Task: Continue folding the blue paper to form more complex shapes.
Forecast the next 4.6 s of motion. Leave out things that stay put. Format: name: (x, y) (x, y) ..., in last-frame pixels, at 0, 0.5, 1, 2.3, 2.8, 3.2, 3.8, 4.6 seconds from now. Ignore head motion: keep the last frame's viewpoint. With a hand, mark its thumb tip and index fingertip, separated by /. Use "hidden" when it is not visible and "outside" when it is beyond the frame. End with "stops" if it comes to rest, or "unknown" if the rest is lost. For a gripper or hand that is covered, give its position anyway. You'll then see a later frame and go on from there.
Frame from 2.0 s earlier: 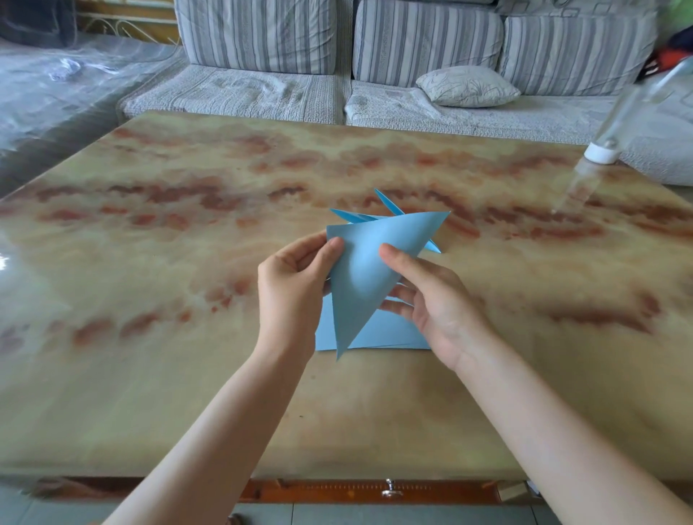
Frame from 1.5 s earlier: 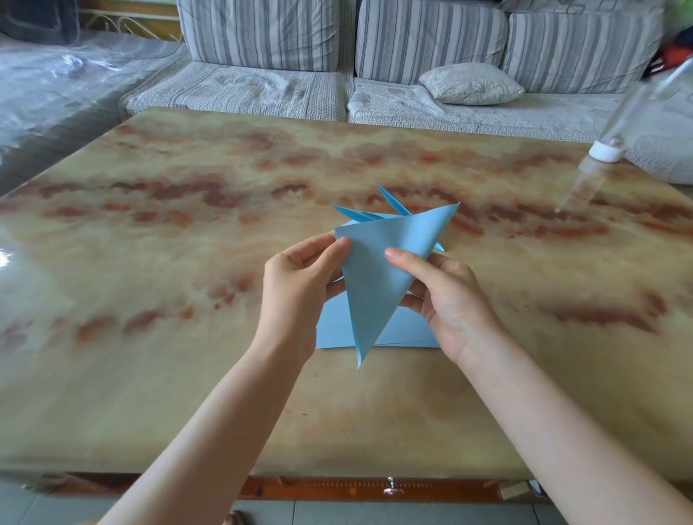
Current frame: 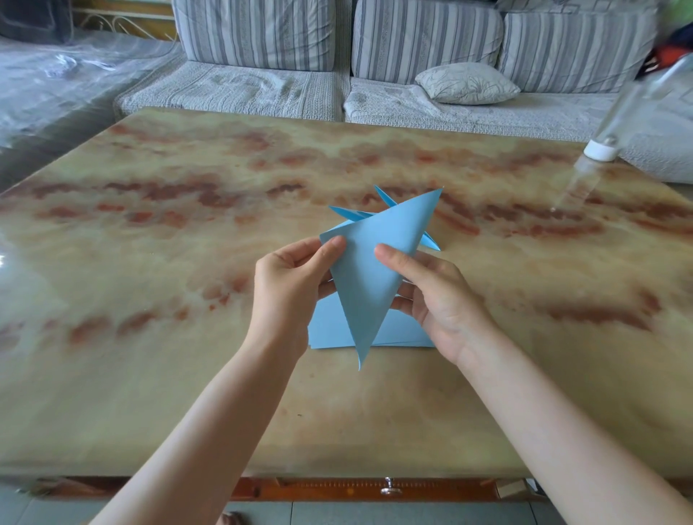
blue paper folded into a triangle: (374, 264) (366, 256) (369, 255) (367, 248) (361, 244) (363, 248) (350, 288) (341, 291)
left hand: (340, 240)/(348, 240) (331, 237)/(344, 235) (331, 237)/(344, 236) (332, 239)/(334, 244) (325, 236)/(327, 240) (328, 240)/(334, 240) (369, 270)/(356, 263) (367, 267)/(360, 268)
right hand: (376, 251)/(367, 252) (386, 250)/(371, 259) (394, 252)/(379, 257) (392, 248)/(384, 248) (392, 248)/(377, 258) (383, 258)/(379, 264) (372, 287)/(377, 295) (371, 284)/(369, 289)

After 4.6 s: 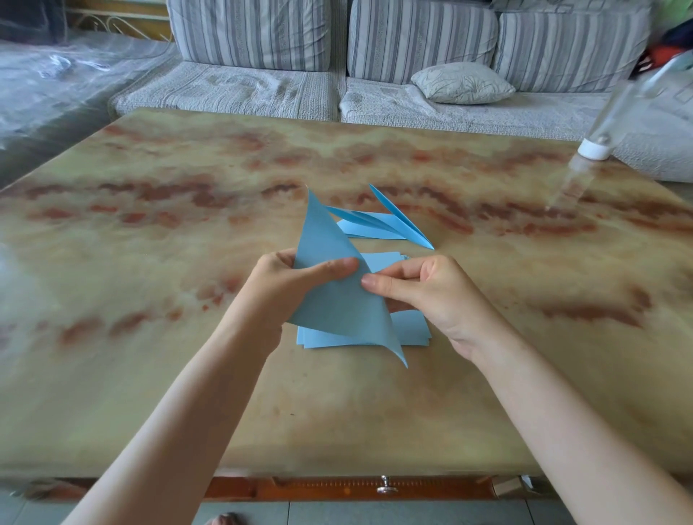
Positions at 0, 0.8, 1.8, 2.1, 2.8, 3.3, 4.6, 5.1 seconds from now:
blue paper folded into a triangle: (334, 290) (324, 283) (315, 275) (283, 251) (348, 305) (361, 263) (354, 264) (356, 269)
left hand: (358, 265)/(352, 266) (344, 251)/(337, 255) (331, 242)/(325, 245) (297, 221)/(291, 222) (376, 283)/(364, 281) (336, 219)/(357, 235) (385, 282)/(377, 281) (384, 288)/(375, 287)
right hand: (363, 282)/(362, 287) (372, 311)/(373, 313) (381, 311)/(384, 316) (406, 307)/(415, 315) (374, 286)/(369, 288) (392, 249)/(390, 252) (405, 227)/(408, 227) (422, 219)/(422, 221)

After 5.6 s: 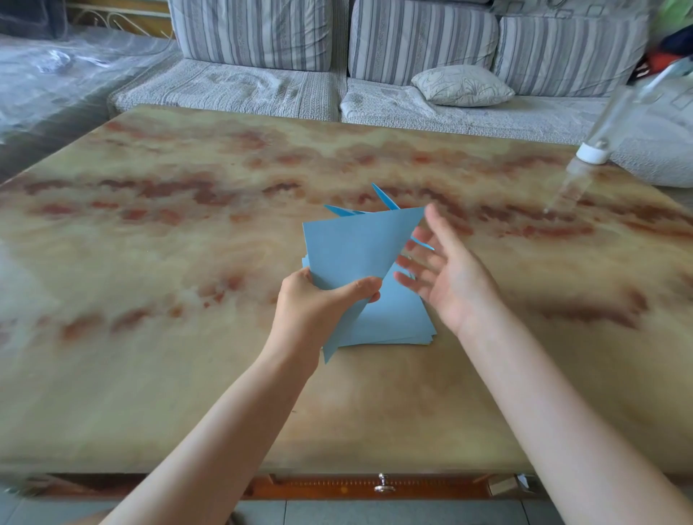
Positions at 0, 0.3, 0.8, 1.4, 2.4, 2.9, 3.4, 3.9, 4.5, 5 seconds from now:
blue paper folded into a triangle: (351, 261) (351, 266) (359, 294) (355, 268) (370, 283) (367, 294) (372, 298) (370, 298) (370, 300) (367, 268)
left hand: (375, 281)/(367, 279) (381, 279)/(370, 272) (336, 264)/(347, 258) (330, 260)/(336, 255) (341, 236)/(356, 232) (345, 234)/(347, 223) (351, 237)/(350, 230) (342, 242)/(347, 235) (349, 246)/(346, 246) (320, 228)/(322, 229)
right hand: (420, 210)/(407, 234) (378, 253)/(378, 254) (381, 251)/(374, 249) (375, 298)/(376, 283) (382, 258)/(382, 262) (374, 265)/(376, 264) (375, 263)/(379, 262) (374, 264)/(377, 263) (371, 267)/(375, 266) (385, 251)/(380, 251)

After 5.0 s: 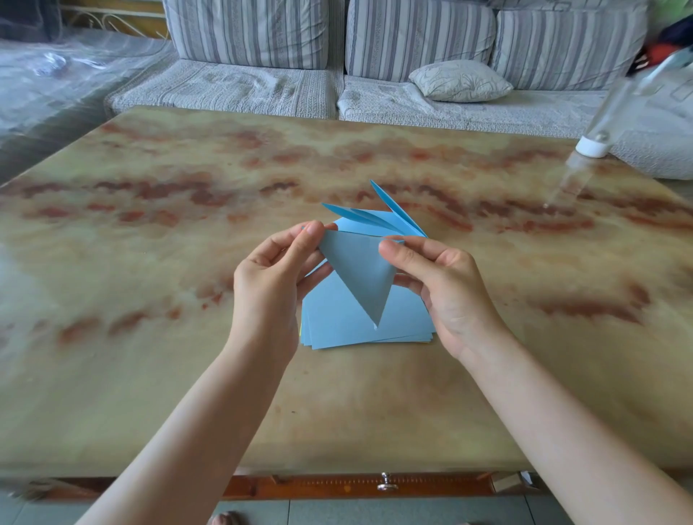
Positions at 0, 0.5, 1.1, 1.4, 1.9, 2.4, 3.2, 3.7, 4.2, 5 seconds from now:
blue paper folded into a triangle: (365, 266) (373, 264) (379, 290) (376, 290) (371, 287) (369, 289) (365, 283) stops
left hand: (317, 227)/(319, 227) (323, 228)/(328, 229) (386, 271)/(379, 258) (380, 262)/(380, 258) (375, 263)/(375, 265) (371, 264)/(370, 265) (365, 252)/(367, 255) (364, 245)/(363, 250) stops
right hand: (382, 248)/(378, 249) (374, 252)/(374, 248) (373, 272)/(375, 271) (373, 274)/(370, 265) (404, 263)/(405, 250) (389, 266)/(395, 257) (382, 255)/(391, 249) (386, 247)/(385, 244) (383, 242)/(381, 243) (377, 240)/(375, 246)

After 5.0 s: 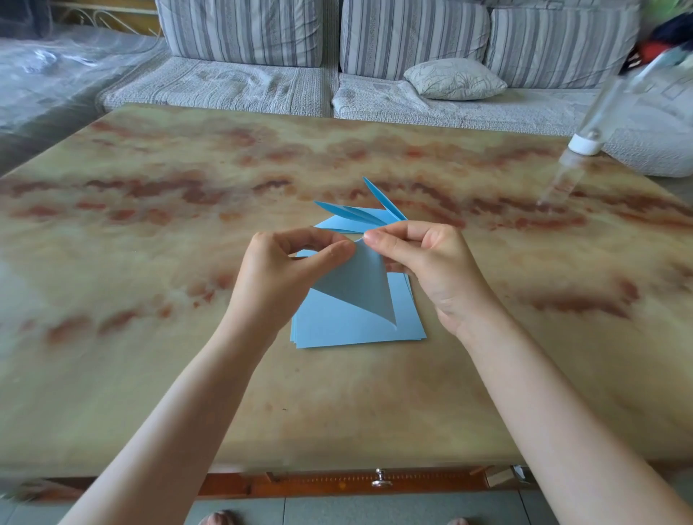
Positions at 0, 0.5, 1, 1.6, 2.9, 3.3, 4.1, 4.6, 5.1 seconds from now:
blue paper folded into a triangle: (356, 278) (355, 275) (349, 281) (341, 296) (329, 290) (331, 287) (336, 293) (342, 300) (302, 271)
left hand: (353, 240)/(353, 246) (348, 240)/(348, 244) (341, 248)/(341, 256) (347, 241)/(344, 253) (328, 236)/(326, 247) (329, 234)/(327, 243) (334, 238)/(332, 249) (342, 244)/(340, 256) (301, 217)/(300, 229)
right hand: (367, 237)/(365, 243) (368, 241)/(368, 248) (366, 258)/(368, 260) (350, 269)/(352, 272) (354, 291)/(366, 303) (357, 285)/(378, 306) (359, 260)/(385, 286) (349, 268)/(350, 275) (384, 299)/(390, 310)

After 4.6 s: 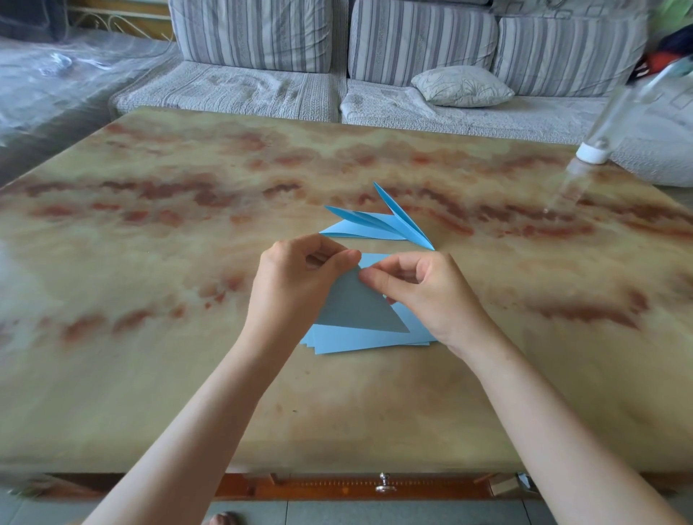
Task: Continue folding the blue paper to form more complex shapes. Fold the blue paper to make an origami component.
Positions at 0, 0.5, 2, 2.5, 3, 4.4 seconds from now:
blue paper folded into a triangle: (354, 304) (315, 275) (431, 227) stops
square blue paper sheet: (361, 337) (361, 337) (368, 292) (364, 292) (355, 272) (362, 243)
left hand: (354, 249)/(352, 260) (314, 221)/(313, 234) (387, 346)/(391, 291) (364, 291)/(368, 295) (353, 261)/(331, 248) (309, 265)/(323, 252)
right hand: (360, 272)/(361, 279) (394, 304)/(399, 315) (454, 229)/(450, 228) (372, 300)/(369, 288) (399, 286)/(398, 282) (415, 260)/(415, 257)

